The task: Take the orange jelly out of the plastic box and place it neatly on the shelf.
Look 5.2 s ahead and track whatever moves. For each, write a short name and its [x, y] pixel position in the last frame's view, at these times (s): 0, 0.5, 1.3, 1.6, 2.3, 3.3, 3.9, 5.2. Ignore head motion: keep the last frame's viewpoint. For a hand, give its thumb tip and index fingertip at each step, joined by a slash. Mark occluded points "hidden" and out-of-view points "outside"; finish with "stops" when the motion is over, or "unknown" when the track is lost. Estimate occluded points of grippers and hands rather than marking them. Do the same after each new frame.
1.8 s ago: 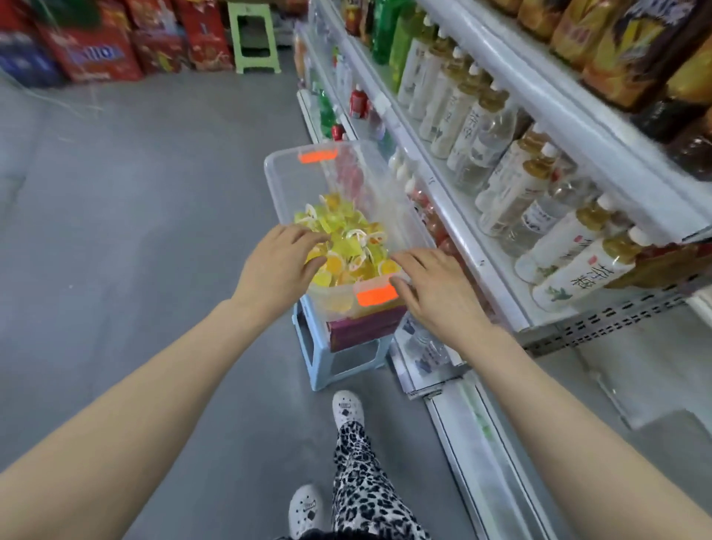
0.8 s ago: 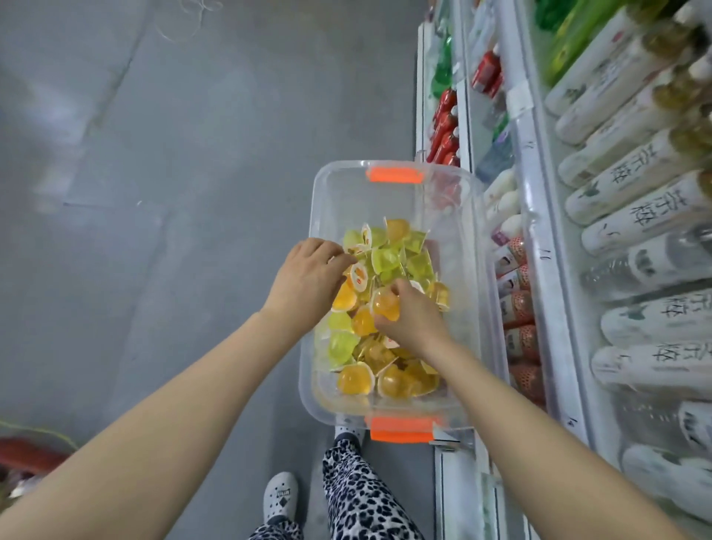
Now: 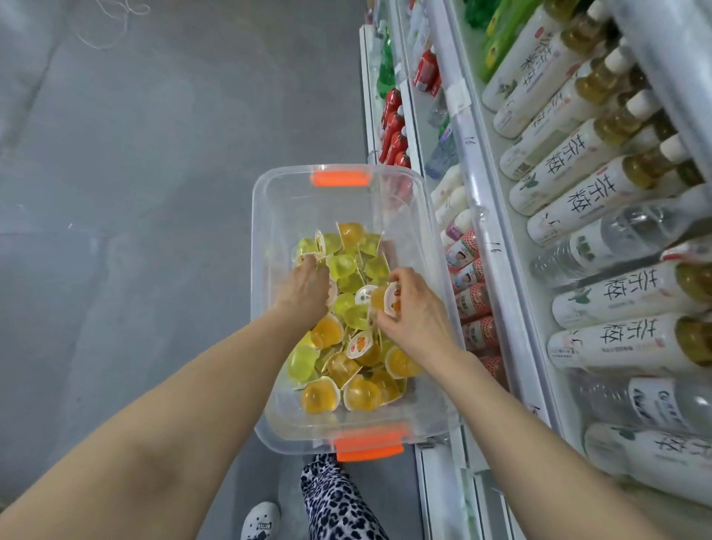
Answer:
orange jelly cup: [386, 299] [444, 375] hidden hidden hidden hidden hidden hidden
orange jelly cup: [327, 323] [350, 329] hidden hidden hidden hidden hidden hidden
left hand: [321, 299]/[321, 272] [355, 351]/[351, 307] unknown
right hand: [373, 308]/[389, 281] [417, 386]/[451, 354] unknown

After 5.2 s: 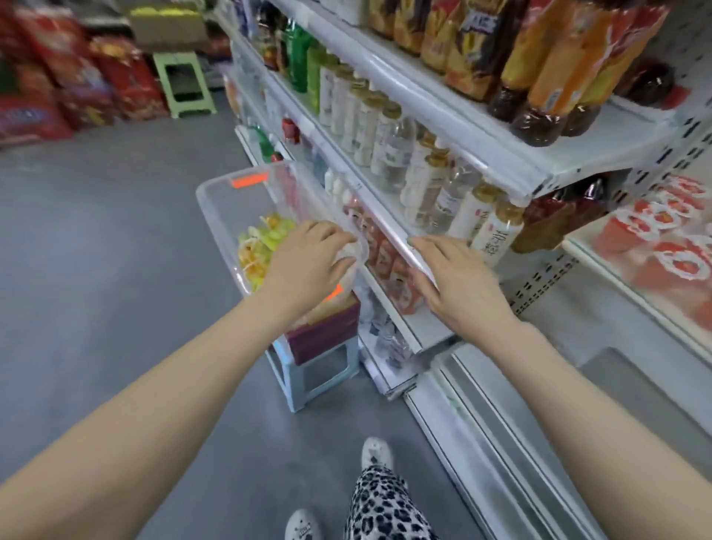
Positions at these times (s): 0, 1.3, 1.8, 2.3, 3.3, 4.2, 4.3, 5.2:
orange jelly cup: hidden [298, 243] [301, 236] [311, 229] [674, 356] outside outside outside
orange jelly cup: hidden [269, 259] [269, 258] [268, 256] [517, 303] outside outside outside
left hand: [347, 260]/[346, 242] [263, 259]/[261, 244] [274, 281]/[269, 264] [270, 257]/[261, 243] [532, 350]/[536, 295] outside outside outside
right hand: [415, 268]/[416, 244] [303, 261]/[289, 241] [309, 250]/[297, 233] [311, 246]/[311, 226] [616, 357]/[661, 331] outside outside outside

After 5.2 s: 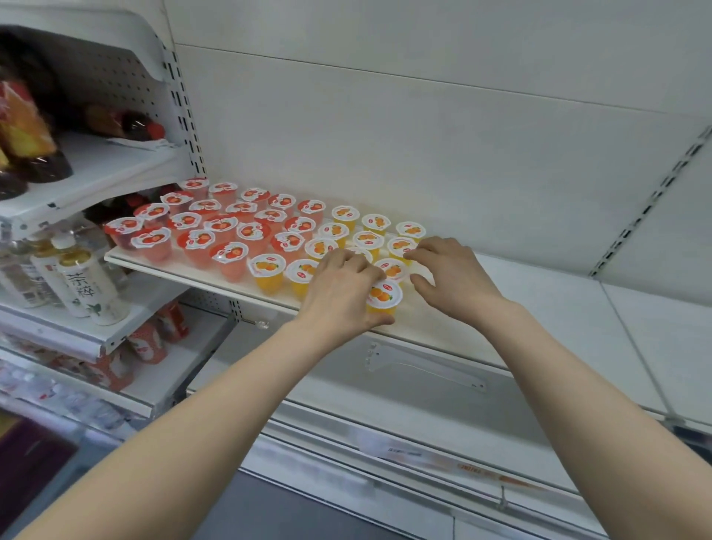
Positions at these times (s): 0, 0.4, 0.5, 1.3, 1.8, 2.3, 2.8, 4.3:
left hand: [395, 319]/[381, 274] [402, 318]/[381, 274] [401, 299]/[376, 268] outside outside outside outside outside
right hand: [414, 273]/[406, 251] [418, 260]/[414, 243] [414, 255]/[410, 238] [47, 303]/[67, 274] outside outside outside outside

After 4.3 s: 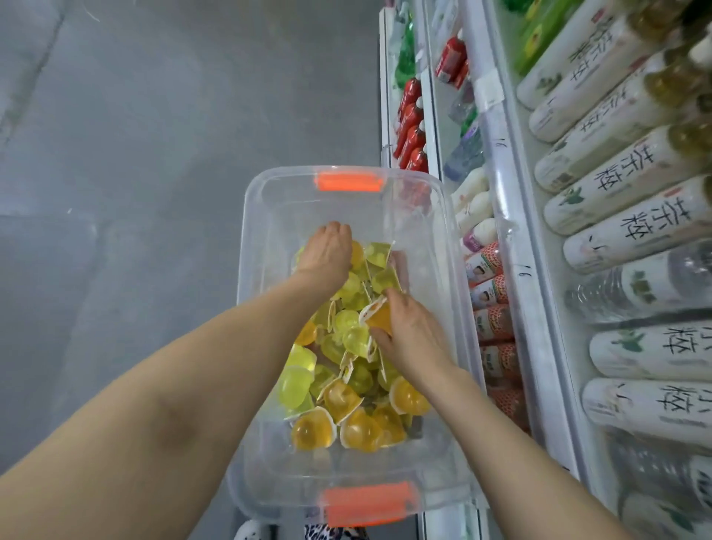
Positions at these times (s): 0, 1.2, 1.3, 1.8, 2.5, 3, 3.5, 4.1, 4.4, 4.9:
orange jelly cup: [354, 254] outside outside hidden hidden hidden hidden hidden hidden hidden
left hand: [345, 259]/[343, 235] outside outside unknown

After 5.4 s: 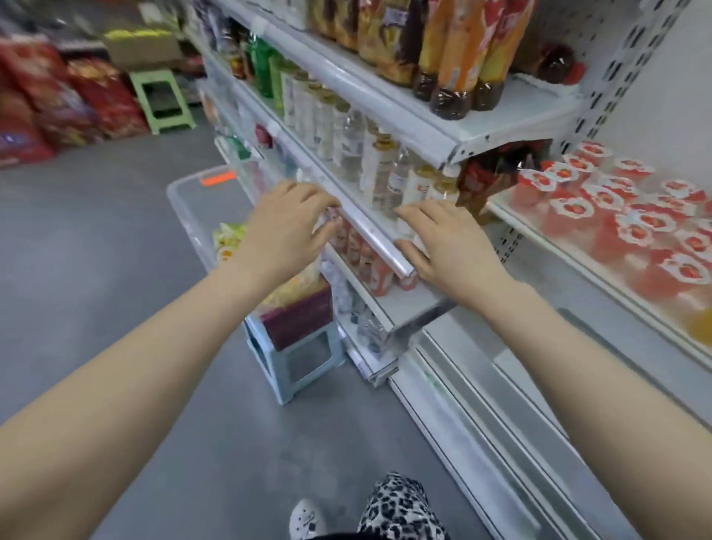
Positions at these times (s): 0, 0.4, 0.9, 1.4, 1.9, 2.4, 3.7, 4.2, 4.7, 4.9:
orange jelly cup: hidden hidden hidden [249, 212] [273, 187] [275, 190] outside outside outside outside
orange jelly cup: hidden [297, 260] [297, 260] [297, 260] [297, 260] [267, 249] [610, 277] outside outside outside
left hand: [337, 222]/[331, 206] [222, 255]/[224, 246] [224, 254]/[229, 243] [224, 264]/[227, 251] [295, 258]/[296, 244] [274, 252]/[263, 240] [635, 297]/[620, 262] outside outside outside
right hand: [404, 242]/[404, 215] [304, 247]/[296, 227] [282, 226]/[270, 230] [248, 220]/[245, 204] [266, 197]/[275, 182] [265, 200]/[277, 183] outside outside outside outside

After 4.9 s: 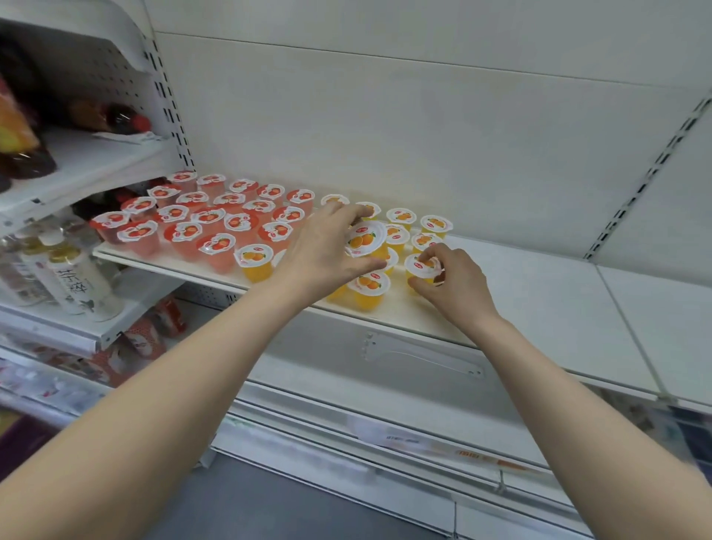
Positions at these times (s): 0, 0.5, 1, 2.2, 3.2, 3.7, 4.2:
orange jelly cup: [366, 241] [415, 296] [419, 296] hidden hidden hidden hidden
left hand: [385, 263]/[372, 212] [426, 318]/[416, 272] [439, 308]/[412, 277] outside outside outside outside
right hand: [410, 280]/[419, 264] [448, 271]/[447, 255] [455, 252]/[450, 237] outside outside outside outside

